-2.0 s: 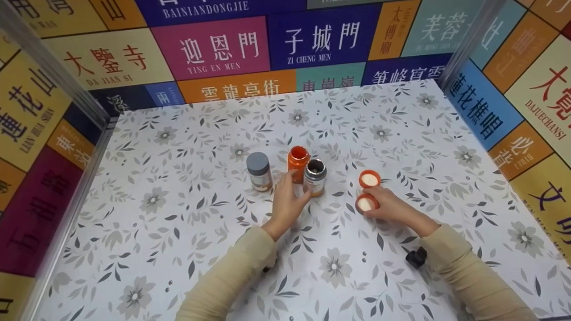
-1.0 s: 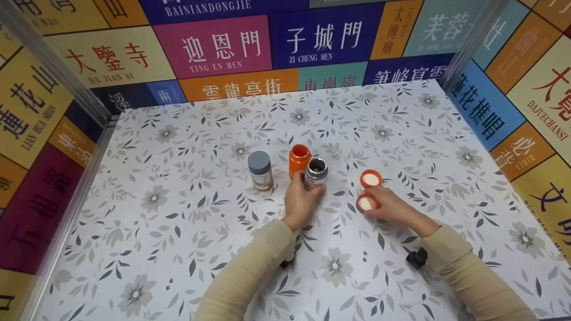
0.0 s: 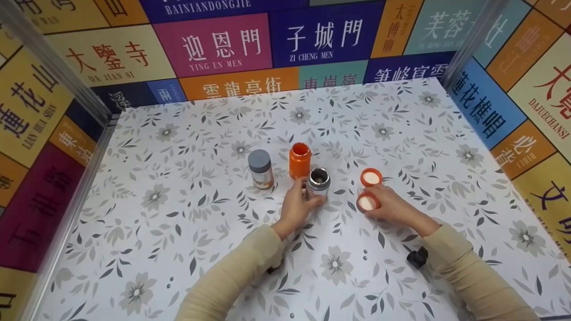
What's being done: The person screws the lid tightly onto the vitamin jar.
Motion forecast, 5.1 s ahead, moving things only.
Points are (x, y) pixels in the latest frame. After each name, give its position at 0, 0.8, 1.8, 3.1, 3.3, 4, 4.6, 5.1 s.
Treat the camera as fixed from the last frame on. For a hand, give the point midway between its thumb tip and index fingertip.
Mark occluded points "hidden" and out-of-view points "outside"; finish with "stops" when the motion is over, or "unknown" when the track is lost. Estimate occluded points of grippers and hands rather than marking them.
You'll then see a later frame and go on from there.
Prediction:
silver vitamin jar: (318, 185) (318, 190) (314, 193) (313, 200) stops
gray lid with orange inside: (368, 202) (351, 183) (328, 179) (316, 186) stops
left hand: (323, 184) (325, 186) (322, 192) stops
right hand: (370, 200) (352, 180) (329, 176) (316, 184) (316, 185) (316, 183) (314, 183) (323, 178)

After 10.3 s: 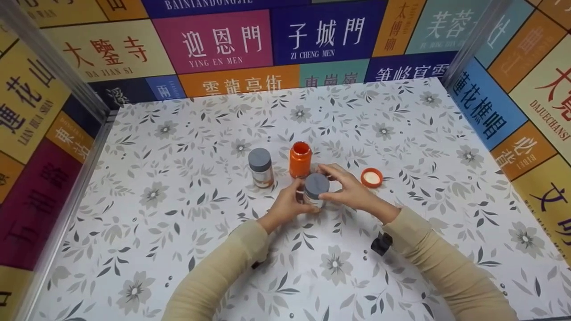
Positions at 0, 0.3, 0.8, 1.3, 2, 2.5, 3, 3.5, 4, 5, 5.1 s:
silver vitamin jar: (313, 200) (312, 200) (311, 201) (310, 201) (312, 200) (312, 199) (312, 199) (312, 197) (293, 196) (268, 192) (268, 192)
gray lid with orange inside: (317, 185) (317, 184) (317, 184) (317, 183) (317, 184) (317, 184) (317, 184) (315, 183) (294, 181) (267, 179) (266, 179)
left hand: (321, 194) (321, 193) (320, 194) (320, 194) (320, 194) (320, 192) (318, 192) (318, 190) (299, 190) (275, 189) (274, 189)
right hand: (323, 177) (320, 180) (320, 181) (321, 183) (320, 181) (320, 182) (320, 182) (320, 180) (330, 177) (337, 168) (336, 168)

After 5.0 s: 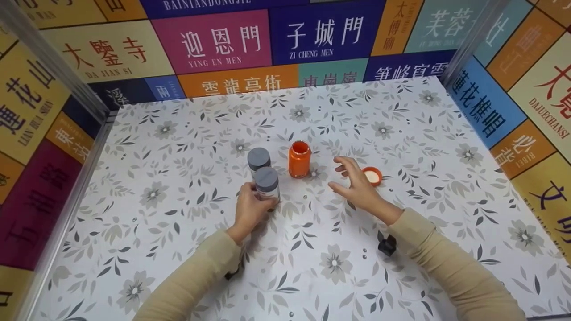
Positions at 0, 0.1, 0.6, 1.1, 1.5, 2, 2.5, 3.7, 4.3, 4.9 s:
orange vitamin jar: (299, 160) (299, 160) (299, 160) (299, 160) (300, 158) (302, 168) (309, 192) (308, 191) stops
left hand: (274, 189) (274, 189) (266, 191) (263, 205) (268, 210) (279, 212) (298, 212) (313, 189) stops
right hand: (336, 167) (336, 167) (331, 160) (313, 152) (307, 153) (310, 163) (315, 185) (373, 169) stops

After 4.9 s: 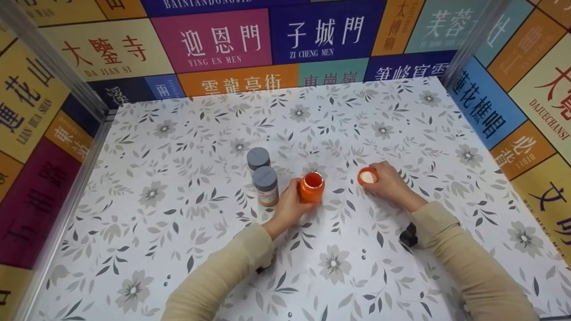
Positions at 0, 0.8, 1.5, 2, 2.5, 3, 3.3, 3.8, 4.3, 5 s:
orange lid: (368, 177) (340, 178) (324, 178) (317, 182) stops
right hand: (372, 173) (342, 174) (328, 175) (317, 179) (316, 181) (316, 179) (315, 176) (316, 177) (327, 175) (322, 178)

